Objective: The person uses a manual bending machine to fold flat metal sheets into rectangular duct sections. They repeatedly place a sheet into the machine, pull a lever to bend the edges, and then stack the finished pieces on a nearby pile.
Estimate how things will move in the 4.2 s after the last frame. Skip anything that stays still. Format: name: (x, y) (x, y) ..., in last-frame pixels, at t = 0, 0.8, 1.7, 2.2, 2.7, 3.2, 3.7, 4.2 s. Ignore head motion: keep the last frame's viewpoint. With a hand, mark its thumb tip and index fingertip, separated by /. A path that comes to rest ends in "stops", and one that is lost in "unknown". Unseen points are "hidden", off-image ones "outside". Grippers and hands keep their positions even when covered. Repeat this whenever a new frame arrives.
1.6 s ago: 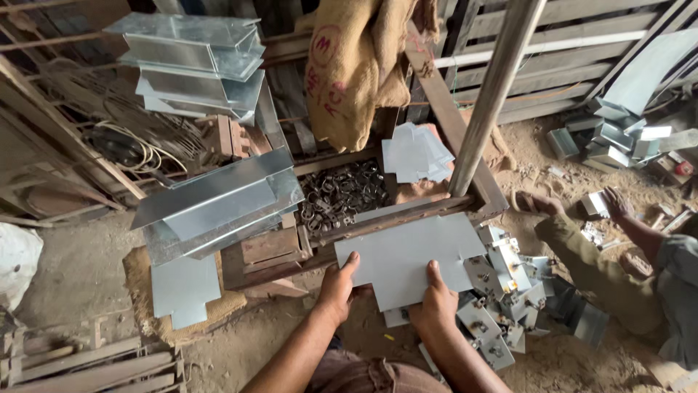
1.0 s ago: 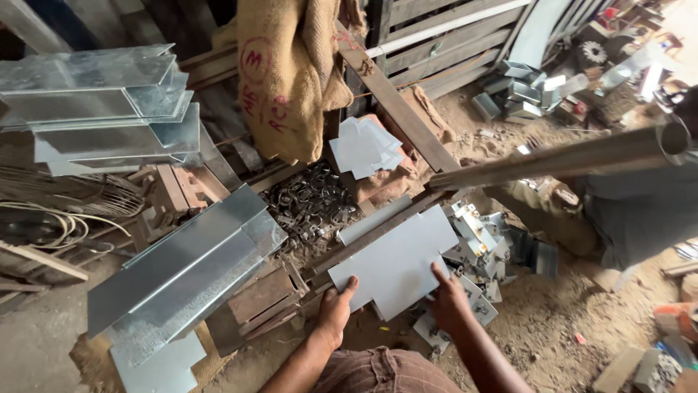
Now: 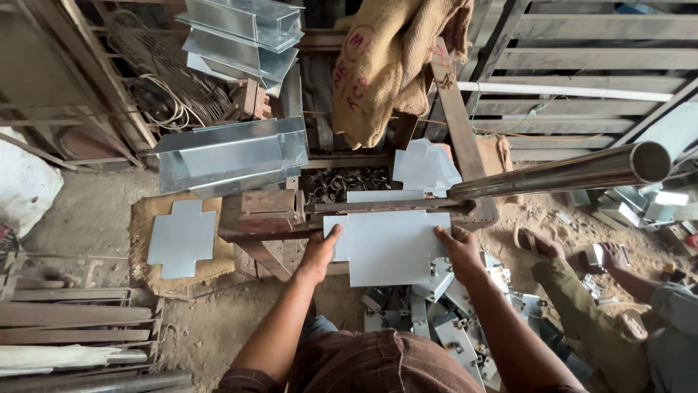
notched galvanized metal sheet: (386, 240) (385, 243) (387, 243) (387, 243) (399, 250) (399, 250) (399, 250) (400, 242)
long steel pipe lever: (562, 176) (562, 176) (562, 176) (562, 176) (562, 176) (552, 200) (514, 316) (507, 292)
left hand: (340, 228)/(345, 234) (335, 229)/(339, 231) (338, 228)/(341, 232) (339, 227)/(341, 231) (333, 271)/(318, 295) (536, 224)/(526, 177) outside (445, 297)/(442, 247)
right hand: (439, 230)/(434, 233) (432, 227)/(429, 229) (436, 228)/(432, 229) (439, 229)/(436, 230) (636, 174)/(608, 190) (676, 189)/(601, 188) (558, 365)/(524, 362) (492, 364)/(499, 353)

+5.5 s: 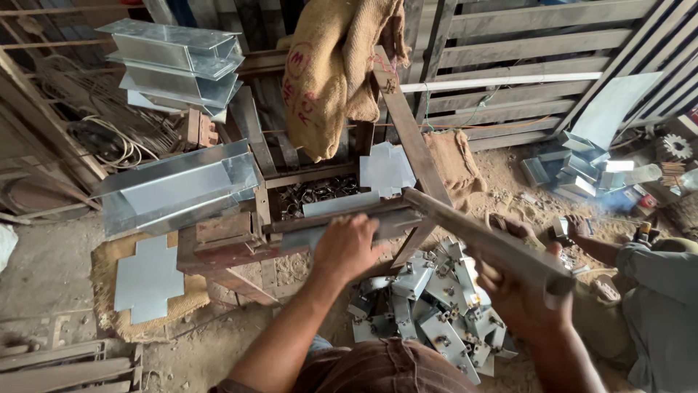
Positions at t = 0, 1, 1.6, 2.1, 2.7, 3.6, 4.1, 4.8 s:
notched galvanized metal sheet: (347, 222) (343, 200) (368, 255) (343, 199) (335, 213) (364, 267) (344, 228) (355, 214)
long steel pipe lever: (487, 240) (414, 93) stops
left hand: (386, 249)/(371, 230) (380, 202)/(376, 164) (358, 257)/(359, 260) (306, 264)/(327, 242) (305, 252)/(286, 246) (340, 274)/(348, 237) (340, 247)/(334, 248) (347, 222)/(338, 230)
right hand: (553, 246)/(491, 229) (391, 204)/(408, 202) (395, 307)/(399, 299) (354, 257)/(344, 238) (354, 284)/(339, 254) (415, 282)/(412, 278) (379, 264)/(417, 239) (334, 257)/(386, 227)

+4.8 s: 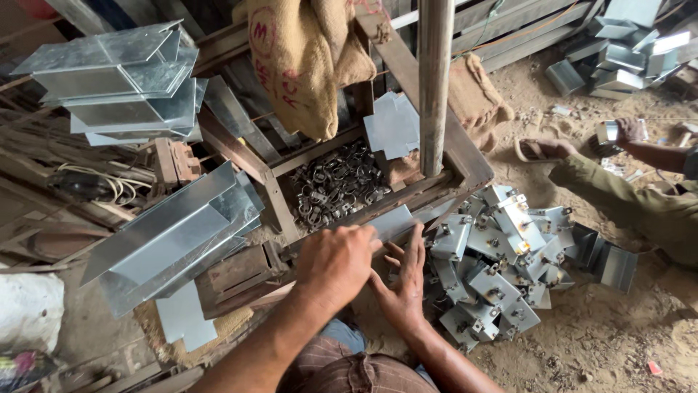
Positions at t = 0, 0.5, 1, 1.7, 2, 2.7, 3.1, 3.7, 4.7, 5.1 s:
notched galvanized metal sheet: (382, 231) (376, 217) (342, 211) (369, 216) (367, 239) (368, 251) (366, 258) (367, 249) (361, 215) (361, 204)
long steel pipe lever: (434, 79) (434, 79) (434, 79) (434, 79) (434, 79) (517, 304) (523, 327) (557, 325) (434, 65) (434, 65)
left hand: (374, 239)/(364, 248) (344, 240)/(346, 232) (335, 206)/(323, 201) (359, 215)/(345, 220) (376, 259)/(367, 260) (380, 289)/(399, 254) (401, 296)/(404, 249) (406, 290)/(406, 241) (374, 201)/(353, 178) (375, 197)/(351, 186)
right hand: (365, 273)/(420, 228) (348, 243)/(364, 221) (340, 212)/(358, 182) (499, 279)/(473, 253) outside/(590, 274) (554, 328)/(522, 307) (573, 343)/(518, 331) outside/(584, 270) (439, 193)/(448, 169) (402, 198)/(414, 181)

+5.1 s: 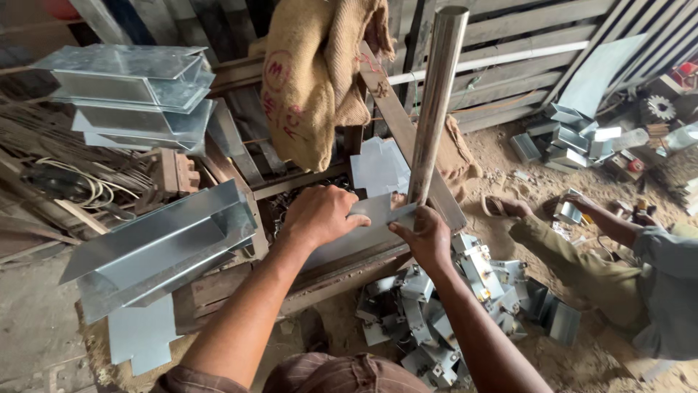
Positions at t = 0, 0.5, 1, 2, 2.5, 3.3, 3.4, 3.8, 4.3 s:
notched galvanized metal sheet: (354, 231) (358, 283) (387, 263) (360, 250) (360, 255) (366, 306) (371, 306) (373, 296) (379, 295)
left hand: (370, 225)/(348, 213) (371, 284)/(349, 263) (352, 283)/(353, 279) (367, 307)/(374, 307) (365, 313)/(372, 311) (316, 349)/(321, 331) (323, 341)/(328, 327) (331, 331)/(336, 319) (336, 322)/(336, 309)
right hand: (392, 230)/(403, 216) (407, 295)/(404, 289) (428, 302)/(409, 300) (498, 366)/(498, 350) (518, 391)/(517, 380) (468, 353)/(451, 333) (472, 331)/(442, 311) (445, 281)/(418, 274) (451, 268)/(416, 259)

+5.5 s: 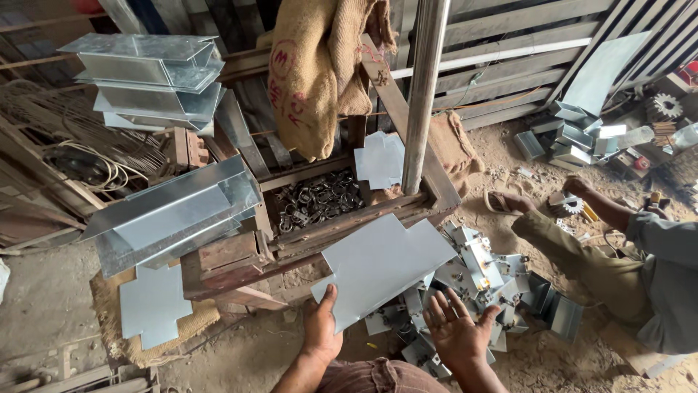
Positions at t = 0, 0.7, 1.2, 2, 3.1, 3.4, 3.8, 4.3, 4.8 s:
notched galvanized metal sheet: (382, 265) (374, 268) (369, 264) (370, 262) (370, 277) (374, 281) (372, 282) (362, 261) (363, 255)
left hand: (331, 287)/(337, 282) (320, 281)/(329, 280) (320, 277)/(332, 275) (320, 275)/(329, 274) (329, 301)/(336, 293) (332, 301)/(337, 292) (326, 305)/(330, 299) (324, 277)/(326, 282) (324, 274)/(331, 274)
right hand: (497, 305)/(444, 288) (469, 271)/(431, 266) (406, 264)/(406, 245) (407, 272)/(399, 256) (406, 278)/(422, 270) (408, 279)/(419, 272) (381, 303)/(391, 293) (361, 266)/(378, 266) (361, 264)/(375, 268)

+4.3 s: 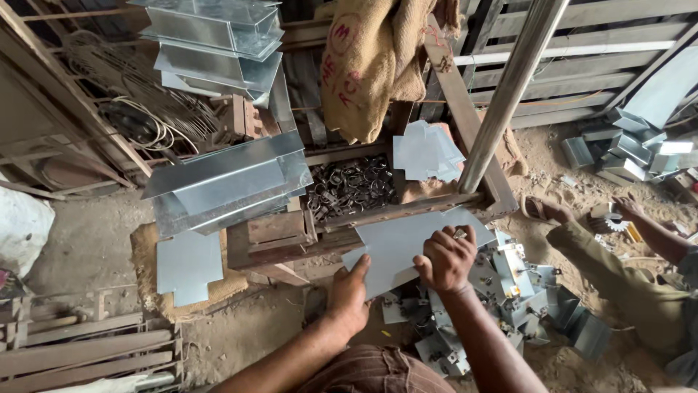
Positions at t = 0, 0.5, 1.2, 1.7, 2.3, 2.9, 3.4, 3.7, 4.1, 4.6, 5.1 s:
notched galvanized metal sheet: (409, 248) (411, 242) (415, 243) (408, 226) (397, 232) stops
left hand: (365, 260)/(365, 264) (366, 257)/(370, 257) (365, 250)/(374, 253) (357, 236)/(365, 239) (354, 237)/(358, 248) (353, 239)/(349, 241) (353, 242)/(350, 242) (354, 242)/(351, 238) stops
right hand: (415, 253)/(429, 256) (417, 251)/(427, 257) (391, 275)/(401, 276) (360, 254)/(368, 254) (422, 258)/(435, 243) (431, 269)/(439, 260) (466, 212)/(468, 223) (460, 218)/(457, 223) (453, 216)/(448, 221) stops

